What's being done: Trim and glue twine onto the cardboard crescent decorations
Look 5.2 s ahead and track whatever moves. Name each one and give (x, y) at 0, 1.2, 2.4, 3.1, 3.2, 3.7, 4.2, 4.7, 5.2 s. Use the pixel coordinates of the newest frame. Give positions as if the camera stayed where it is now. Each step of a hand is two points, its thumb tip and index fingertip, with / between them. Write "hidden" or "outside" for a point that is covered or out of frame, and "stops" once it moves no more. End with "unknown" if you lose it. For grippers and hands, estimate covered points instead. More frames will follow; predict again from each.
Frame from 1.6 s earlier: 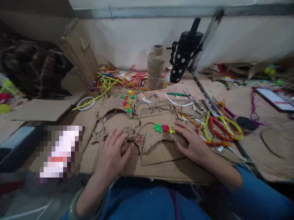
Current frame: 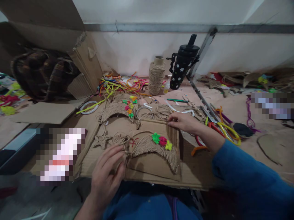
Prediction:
cardboard piece with twine crescent and flowers: (153, 145) (152, 130) (152, 131) (146, 126) (147, 127) (150, 126) (150, 125) (151, 127) (157, 131)
left hand: (121, 160)/(126, 155) (147, 138)/(144, 129) (146, 139)/(140, 127) (139, 135)/(128, 127) (140, 135)/(131, 127) (124, 132)/(131, 124) (136, 133)/(139, 128) (144, 131)/(146, 126) (156, 137)/(151, 132)
right hand: (166, 123)/(166, 120) (161, 139)/(162, 121) (163, 140)/(163, 124) (170, 130)/(162, 122) (167, 134)/(159, 128) (166, 134)/(162, 128) (167, 133)/(161, 128) (167, 141)/(161, 138) (172, 136)/(169, 123)

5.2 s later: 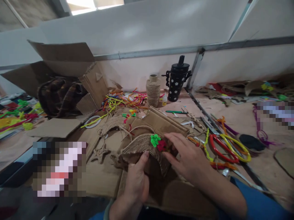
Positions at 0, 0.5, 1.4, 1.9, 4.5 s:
cardboard piece with twine crescent and flowers: (151, 144) (151, 145) (152, 145) (152, 144) (158, 142)
left hand: (149, 150)/(145, 145) (149, 150)/(146, 145) (150, 150)/(147, 145) (150, 151)/(148, 147) (140, 149)/(128, 126)
right hand: (166, 149)/(162, 136) (163, 151)/(160, 139) (160, 155)/(154, 141) (159, 155)/(154, 142) (176, 157)/(166, 146)

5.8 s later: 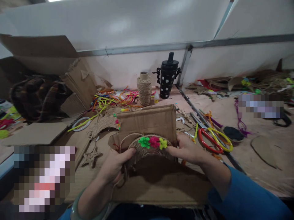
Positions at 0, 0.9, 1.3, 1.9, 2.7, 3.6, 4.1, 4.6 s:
cardboard piece with twine crescent and flowers: (147, 139) (148, 136) (153, 125) (152, 128) (155, 131) (149, 134) stops
left hand: (138, 148)/(134, 135) (125, 141)/(107, 122) (133, 146)/(118, 129) (143, 135)/(149, 134) (144, 140)/(145, 135) (140, 143)/(137, 134) unknown
right hand: (163, 149)/(156, 142) (163, 144)/(161, 138) (167, 136)/(166, 130) (162, 143)/(158, 129) (166, 135)/(159, 123) (167, 144)/(157, 125) unknown

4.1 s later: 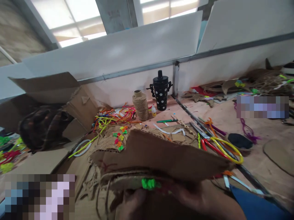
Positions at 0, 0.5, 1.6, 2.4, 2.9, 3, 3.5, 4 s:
cardboard piece with twine crescent and flowers: (147, 155) (148, 156) (136, 148) (137, 147) (126, 146) (122, 147) (111, 150) (112, 151)
large scissors with red and yellow handles: (213, 144) (213, 144) (213, 144) (238, 138) outside outside outside outside

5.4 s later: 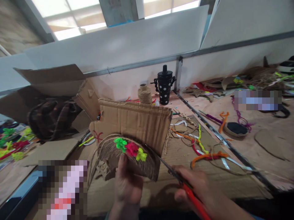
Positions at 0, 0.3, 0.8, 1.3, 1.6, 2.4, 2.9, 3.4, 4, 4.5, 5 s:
cardboard piece with twine crescent and flowers: (129, 139) (132, 140) (133, 142) (138, 143) (138, 143) (143, 145) (146, 148) (148, 150) (150, 151) (151, 153) (154, 157)
large scissors with red and yellow handles: (185, 186) (184, 185) (185, 185) (187, 182) (187, 181) (191, 180) (192, 184) (194, 186) (195, 185) (196, 187) (203, 191)
left hand: (126, 152)/(126, 148) (128, 155)/(126, 147) (128, 155)/(127, 149) (131, 155)/(131, 151) (133, 156)/(129, 150) (137, 157)/(133, 154) (138, 158)/(133, 154) (139, 162)/(135, 156) (140, 164)/(136, 158) (142, 167)/(136, 156) (144, 167)/(136, 154)
right hand: (172, 190)/(171, 188) (173, 190)/(166, 178) (173, 189)/(170, 184) (171, 184)/(173, 184) (174, 185)/(173, 183) (177, 185)/(175, 180) (181, 189)/(171, 174) (182, 192)/(173, 183) (181, 191)/(181, 189) (183, 192)/(187, 193) (187, 194)/(182, 189)

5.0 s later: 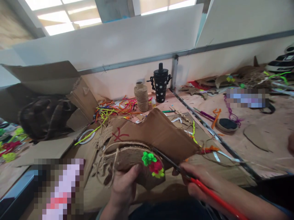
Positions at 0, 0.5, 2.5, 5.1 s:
cardboard piece with twine crescent and flowers: (149, 152) (150, 154) (163, 165) (158, 159)
large scissors with red and yellow handles: (193, 180) (196, 181) (217, 188) (229, 192)
left hand: (139, 161)/(132, 149) (141, 165)/(138, 158) (153, 178)/(152, 170) (152, 168)/(144, 161)
right hand: (180, 184)/(175, 181) (182, 190)/(182, 184) (203, 195)/(193, 187) (220, 197)/(202, 185)

